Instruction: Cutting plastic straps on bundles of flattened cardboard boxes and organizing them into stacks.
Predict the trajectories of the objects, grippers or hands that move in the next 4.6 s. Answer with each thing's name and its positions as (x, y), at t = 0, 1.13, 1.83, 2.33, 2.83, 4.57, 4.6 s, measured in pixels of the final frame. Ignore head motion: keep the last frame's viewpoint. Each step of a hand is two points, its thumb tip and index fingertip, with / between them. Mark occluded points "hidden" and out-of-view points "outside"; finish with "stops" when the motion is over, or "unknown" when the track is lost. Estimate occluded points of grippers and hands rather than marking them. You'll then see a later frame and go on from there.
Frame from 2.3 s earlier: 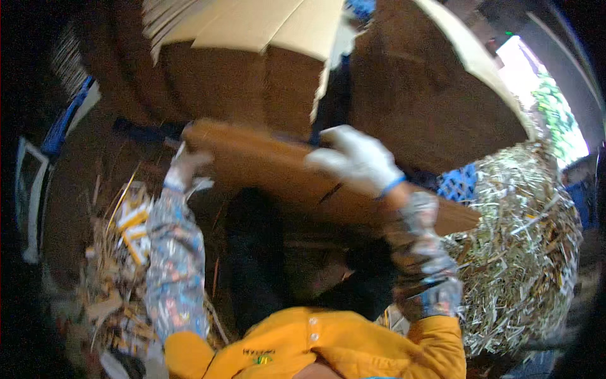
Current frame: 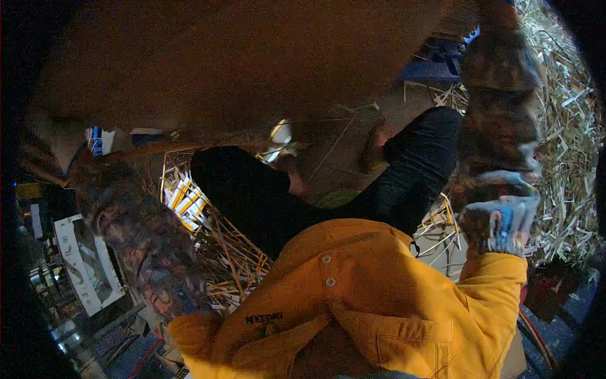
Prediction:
bundle of flattened white and yellow printed cardboard boxes: (246, 66) (273, 86) (333, 88) (341, 64) (353, 60) (342, 61) (343, 62)
bunch of long cardboard trim strips: (175, 147) (326, 58) (349, 127) (356, 94) hidden (362, 100) (362, 99)
orange and black utility knife: hidden hidden (374, 27) (374, 60) (392, 30) (383, 54) (385, 50)
left hand: (103, 81)/(101, 63) (332, 39)/(297, 20) (370, 102)/(357, 74) (347, 92)/(345, 76) (359, 77)/(360, 67) stops

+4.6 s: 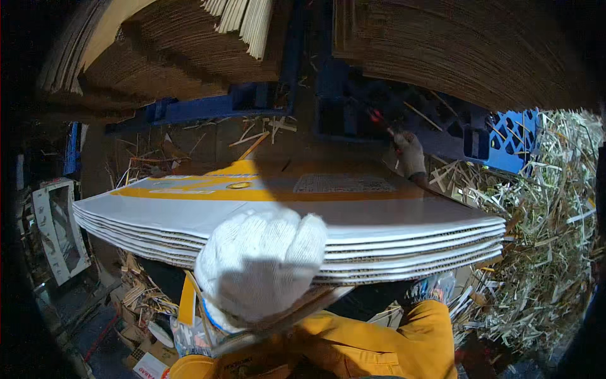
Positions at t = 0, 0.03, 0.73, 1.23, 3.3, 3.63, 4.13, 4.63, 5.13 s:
bundle of flattened white and yellow printed cardboard boxes: (289, 208) (292, 207) (276, 228) (264, 148) (309, 162) (317, 173) (333, 206) (289, 208) (236, 228)
bunch of long cardboard trim strips: (284, 322) (286, 318) (280, 296) (354, 186) (392, 113) (388, 128) (316, 297) (311, 316) (296, 317)
orange and black utility knife: (381, 121) (386, 117) (379, 135) hidden hidden hidden hidden hidden hidden
left hand: (306, 249)/(308, 221) (306, 249)/(308, 224) (323, 236)/(308, 210) (403, 144)/(391, 133) (437, 121)/(453, 92) (410, 114)/(430, 83) (426, 166)/(463, 145) (434, 208)/(454, 198) (413, 224)/(424, 220)
right hand: (393, 135)/(395, 129) (397, 131)/(398, 126) (460, 157)/(435, 147) (429, 153)/(413, 143) (407, 165)/(409, 146) (388, 198)/(390, 183) (334, 298)/(336, 271) (334, 328)/(334, 307) (318, 340)/(323, 318)

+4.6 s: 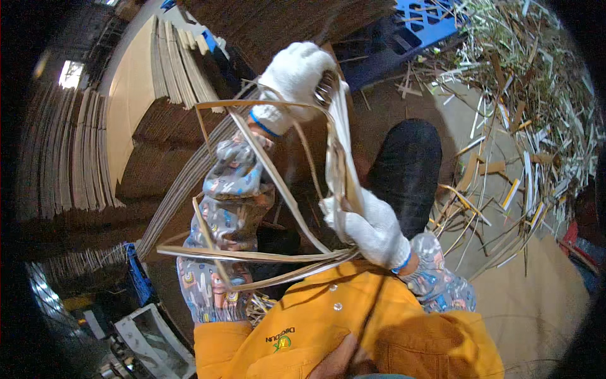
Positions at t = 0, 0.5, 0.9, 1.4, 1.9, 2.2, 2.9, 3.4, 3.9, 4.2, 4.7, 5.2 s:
bundle of flattened white and yellow printed cardboard boxes: (251, 142) (234, 174) (227, 175) (226, 179) (235, 174) (237, 172) (235, 167) (232, 182) (235, 176) (226, 179) (230, 186) (229, 186)
bunch of long cardboard trim strips: (312, 208) (321, 233) (331, 234) (324, 225) (334, 217) (335, 219) (341, 213) (341, 218) (317, 232) (285, 264) (345, 225) (344, 223)
left hand: (343, 82)/(334, 64) (325, 98)/(315, 87) (314, 109)/(295, 104) (300, 145)/(301, 127) (292, 130)/(298, 108) (293, 130)/(299, 111) (291, 121)/(291, 101) (286, 131)/(274, 93) (247, 152)/(223, 129) (241, 146)/(218, 128) (241, 161)/(226, 147) (239, 161)/(222, 145)
right hand: (341, 211)/(331, 196) (353, 247)/(348, 225) (362, 260)/(357, 239) (368, 73)/(359, 55) (338, 65)/(331, 59) (341, 69)/(335, 65) (341, 80)/(322, 71) (302, 120)/(289, 90) (283, 181)/(282, 134) (269, 258)/(261, 209) (295, 101)/(273, 95) (292, 99)/(282, 93)

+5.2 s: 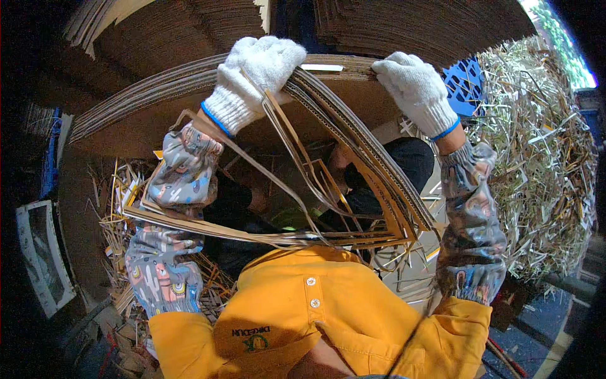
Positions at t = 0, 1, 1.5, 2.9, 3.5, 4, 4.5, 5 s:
bundle of flattened white and yellow printed cardboard boxes: (260, 99) (259, 106) (289, 100) (280, 99) (292, 106) (353, 109) (322, 101) (294, 97)
bunch of long cardboard trim strips: (360, 199) (368, 205) (376, 199) (371, 202) (360, 191) (425, 195) (425, 191) (415, 220)
left hand: (289, 85)/(299, 58) (286, 94)/(300, 69) (285, 97)/(302, 70) (201, 112)/(201, 62) (145, 150)/(138, 117) (214, 117)/(215, 74) (223, 103)/(224, 58) (331, 90)/(326, 48)
right hand: (384, 77)/(380, 67) (367, 115)/(368, 105) (345, 84)/(340, 76) (454, 76)/(461, 68) (443, 81)/(432, 79) (483, 101)/(477, 97) (469, 85)/(462, 67) (421, 100)/(421, 84)

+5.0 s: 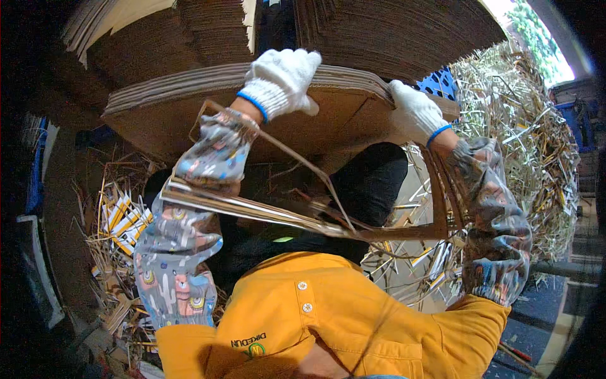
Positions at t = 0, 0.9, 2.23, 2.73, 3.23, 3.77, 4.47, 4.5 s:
bundle of flattened white and yellow printed cardboard boxes: (279, 114) (262, 93) (278, 102) (281, 100) (273, 100) (262, 102) (251, 111) (260, 109)
bunch of long cardboard trim strips: (398, 223) (412, 222) (328, 221) (350, 197) (344, 194) (306, 196) (259, 222) (269, 215)
left hand: (313, 107)/(309, 66) (349, 101)/(352, 61) (227, 43)/(229, 44) (218, 84)/(225, 44) (223, 87)/(227, 45) (150, 106)/(150, 60) (159, 108)/(165, 80) (168, 109)/(175, 85)
right hand: (397, 112)/(397, 97) (375, 98)/(380, 73) (303, 228)/(299, 189) (344, 102)/(354, 99) (343, 158)/(339, 158) (251, 160)/(258, 155) (250, 238)/(249, 213) (266, 201)/(264, 175)

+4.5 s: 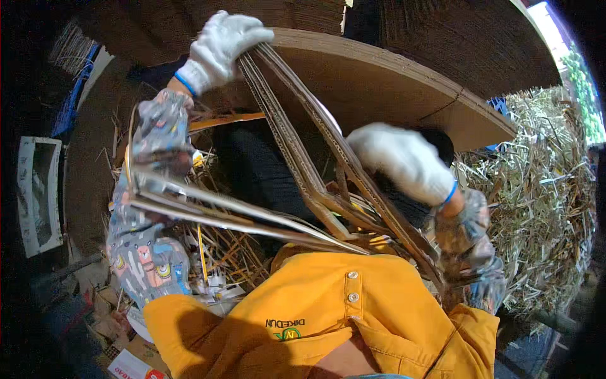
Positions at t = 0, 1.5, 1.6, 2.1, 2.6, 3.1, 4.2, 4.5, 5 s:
bundle of flattened white and yellow printed cardboard boxes: (346, 85) (337, 88) (351, 100) (345, 127) (330, 107) (336, 102) (350, 98) (356, 98) (357, 98)
bunch of long cardboard trim strips: (317, 194) (121, 209) stops
orange and black utility knife: hidden hidden hidden (401, 83) (391, 96) (384, 70) (431, 107) (434, 112) (433, 147)
left hand: (248, 61)/(264, 39) (190, 145)/(181, 136) (230, 106)/(213, 66) (302, 148)/(303, 110) (290, 135)/(296, 119) (295, 132)/(299, 100) (309, 100)/(325, 55) (334, 92)/(326, 47) (326, 84)/(328, 56)
right hand: (354, 169)/(351, 145) (413, 76)/(411, 72) (412, 92)/(411, 91) (420, 77)/(421, 75) (397, 101)/(399, 93) (386, 75)/(386, 64) (418, 115)/(425, 98) (421, 119)/(430, 98) (445, 138)/(422, 129)

